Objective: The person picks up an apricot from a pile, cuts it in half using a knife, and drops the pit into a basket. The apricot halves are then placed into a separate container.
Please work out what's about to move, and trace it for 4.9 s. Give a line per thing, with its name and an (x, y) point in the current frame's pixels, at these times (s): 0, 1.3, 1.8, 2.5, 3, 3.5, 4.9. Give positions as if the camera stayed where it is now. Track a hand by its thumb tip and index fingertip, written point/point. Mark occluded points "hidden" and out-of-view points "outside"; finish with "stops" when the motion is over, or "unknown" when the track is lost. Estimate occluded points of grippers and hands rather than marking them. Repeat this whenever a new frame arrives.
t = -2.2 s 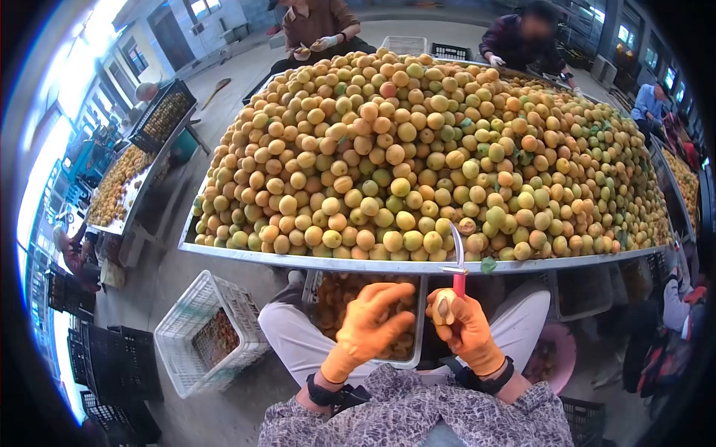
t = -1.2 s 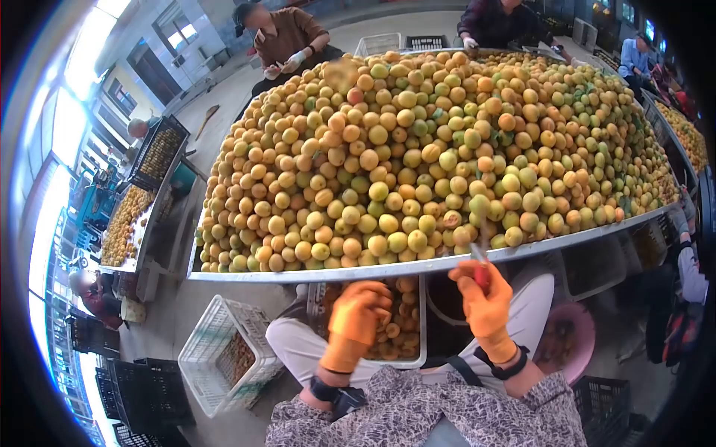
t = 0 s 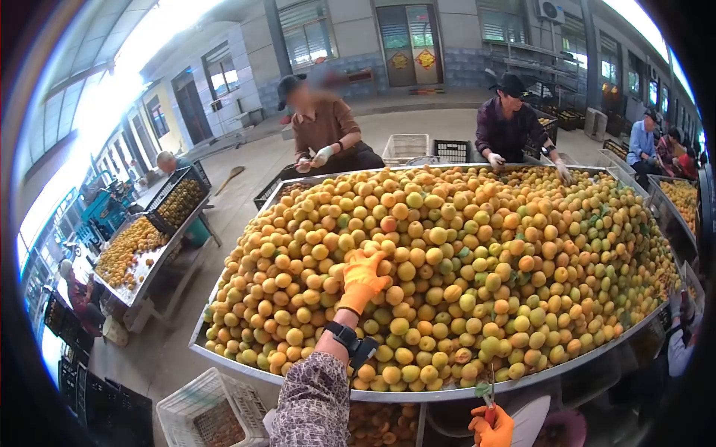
curved knife with red handle: (490, 402) (478, 396) (443, 438) (431, 443) (429, 445) (420, 444) outside
yellow-orange apricot: (370, 249) (441, 367) (391, 425) (397, 435) (397, 430) (405, 437) (391, 433)
left hand: (388, 279)/(383, 251) (439, 378)/(441, 353) (383, 432)/(401, 402) (386, 443)/(410, 415) (366, 426)/(410, 420) (385, 434)/(419, 423) (374, 432)/(408, 417)
right hand: (477, 417)/(476, 410) (477, 406)/(465, 411) outside outside outside outside outside

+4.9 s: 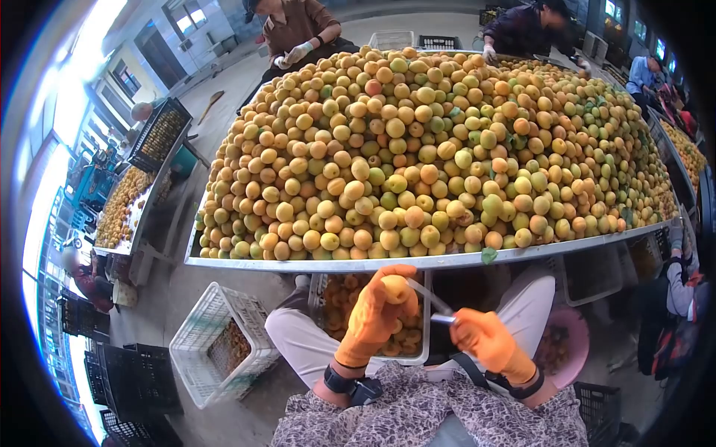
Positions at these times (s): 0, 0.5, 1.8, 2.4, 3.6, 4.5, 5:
curved knife with red handle: (445, 315) (439, 327) (461, 346) (462, 342) (441, 309) (439, 262) (423, 282)
yellow-orange apricot: (394, 289) (414, 305) (441, 335) (436, 330) (436, 318) (416, 306) (410, 318)
left hand: (374, 284)/(412, 271) (403, 311)/(429, 288) (443, 357)/(449, 314) (443, 360)/(451, 305) (432, 310)/(456, 295) (383, 304)/(402, 292) (396, 320)/(403, 300)
right hand: (460, 323)/(454, 332) (446, 340)/(448, 350) (458, 355)/(457, 351) (462, 348)/(460, 347) (439, 334)/(439, 293) (458, 280)/(416, 289) (413, 324)/(401, 305)

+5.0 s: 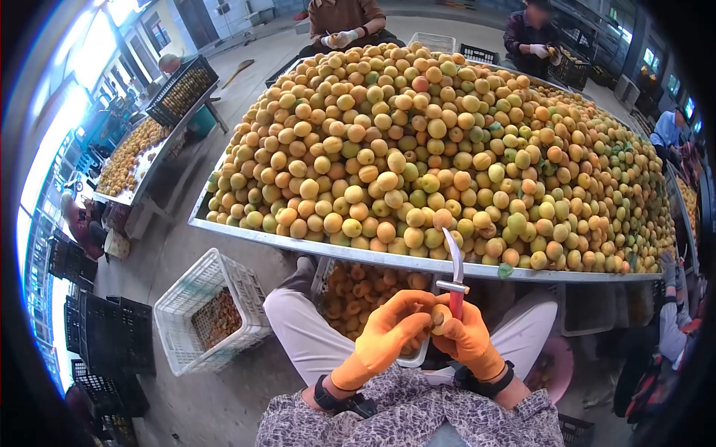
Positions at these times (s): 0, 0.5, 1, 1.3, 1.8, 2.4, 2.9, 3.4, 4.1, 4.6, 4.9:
curved knife with red handle: (456, 285) (448, 290) (491, 279) (568, 290) (573, 294) (538, 276) (516, 279) (476, 316) (528, 324) (485, 319) (471, 321)
yellow-orange apricot: (437, 320) (436, 312) (389, 306) hidden hidden hidden hidden hidden hidden hidden hidden
yellow-orange apricot: hidden hidden hidden hidden hidden (453, 165) (481, 275) (453, 311) (431, 290) (452, 290) (451, 293)
left hand: (424, 319)/(432, 300) (416, 314)/(421, 302) (385, 289)/(395, 287) (475, 270)/(485, 271) (449, 215)/(453, 214) (471, 191)/(463, 171) (486, 284)/(491, 258) (463, 320)/(463, 295) (444, 296)/(442, 276) (437, 297)/(459, 271) (436, 301)/(462, 273)
right hand: (441, 325)/(428, 305) (430, 323)/(431, 303) (466, 298)/(481, 267) (541, 293)/(540, 282) (552, 294)/(545, 284) (540, 287)/(528, 298) (531, 288)/(507, 306) (486, 328)/(475, 342) (530, 321)/(519, 352) (498, 331)/(481, 346) (483, 334)/(467, 352)

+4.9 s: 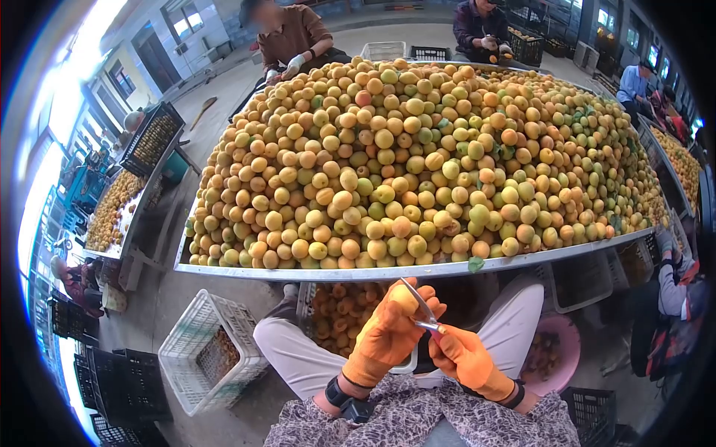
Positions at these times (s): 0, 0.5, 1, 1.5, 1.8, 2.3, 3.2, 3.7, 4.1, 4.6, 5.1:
curved knife with red handle: (431, 323) (428, 324) (429, 329) (440, 345) (444, 349) (442, 347) (440, 337) (444, 310) (422, 319) (441, 287) (423, 279)
yellow-orange apricot: (404, 298) (407, 305) (407, 309) (409, 329) (420, 336) (418, 333) (411, 326) (418, 321) (419, 330) (422, 308) (413, 315)
left hand: (387, 309)/(415, 277) (389, 309)/(422, 283) (387, 315)/(425, 289) (413, 348)/(428, 303) (416, 358)/(440, 307) (421, 361)/(438, 306) (414, 347)/(423, 306) (402, 318)/(430, 298) (420, 322)/(429, 305) (414, 309)/(415, 288) (345, 304)/(364, 315)
right hand: (443, 333)/(434, 353) (438, 336)/(426, 349) (440, 343)/(422, 347) (440, 350)/(436, 360) (443, 358)/(424, 345) (444, 357)/(435, 360) (457, 348)/(458, 351) (434, 342)/(435, 307) (411, 345)/(412, 310) (425, 310)/(415, 303) (429, 313)/(400, 301)

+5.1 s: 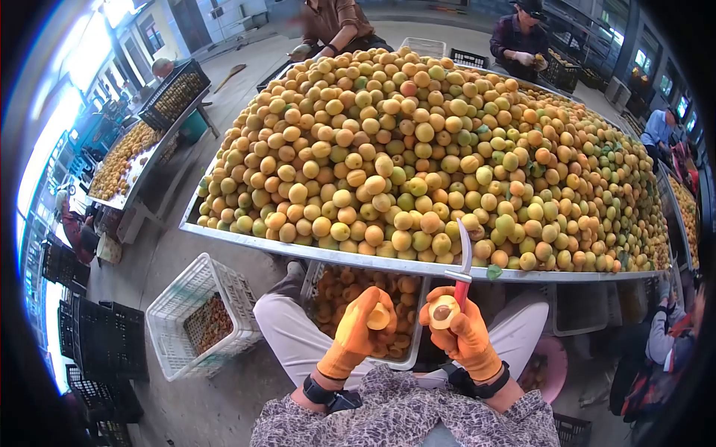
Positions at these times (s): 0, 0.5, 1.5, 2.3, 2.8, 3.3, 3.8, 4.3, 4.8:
curved knife with red handle: (462, 276) (434, 286) (514, 282) (514, 277) (471, 299) (437, 307) (442, 299) (468, 300) (442, 313)
yellow-orange apricot: (443, 312) (411, 321) (420, 318) hidden hidden hidden hidden hidden hidden
yellow-orange apricot: hidden hidden hidden (445, 221) (418, 270) (416, 291) (417, 293) (405, 273) (425, 289)
left hand: (373, 290)/(389, 305) (397, 305)/(407, 301) (426, 301)/(429, 307) (452, 228)/(444, 209) (407, 274)/(424, 248) (390, 293)/(430, 272) (409, 299)/(430, 278) (388, 275)/(418, 262) (402, 292)/(443, 278)
right hand: (466, 311)/(431, 295) (418, 310)/(406, 311) (514, 292)/(495, 284) (521, 292)/(500, 298) (485, 313)/(461, 327) (448, 324)/(428, 332) (456, 312)/(434, 333) (481, 309)/(467, 335) (458, 327)/(442, 347)

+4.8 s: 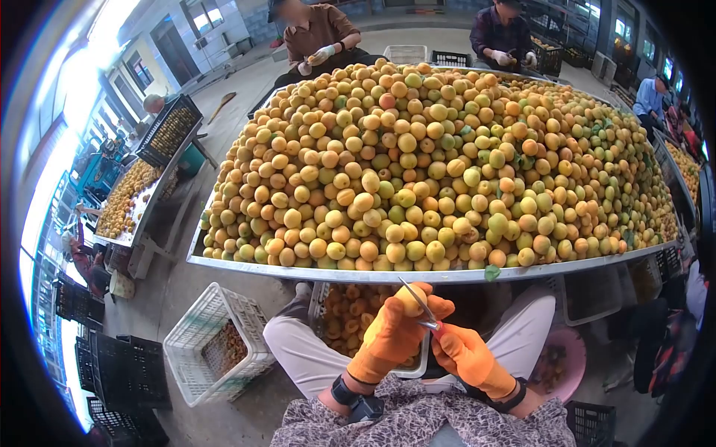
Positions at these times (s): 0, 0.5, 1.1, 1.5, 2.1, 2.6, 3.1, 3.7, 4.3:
curved knife with red handle: (431, 322) (437, 344) (444, 349) (448, 351) (452, 344) (488, 310) (418, 336) (407, 344) (424, 323)
yellow-orange apricot: (411, 301) (419, 332) (417, 338) (418, 338) (422, 330) (399, 307) (421, 332) (415, 331) (407, 330)
left hand: (386, 306)/(429, 287) (410, 341)/(430, 301) (423, 369)/(438, 322) (428, 366)/(438, 314) (432, 356)/(437, 308) (401, 308)/(412, 291) (426, 325)/(435, 312) (423, 334)/(426, 311) (396, 319)/(409, 302)
right hand: (446, 334)/(436, 354) (445, 357)/(438, 367) (451, 355)/(443, 363) (454, 360)/(451, 363) (458, 354)/(453, 357) (458, 342)/(464, 328) (418, 354)/(421, 316) (409, 352)/(410, 310) (399, 347)/(403, 320)

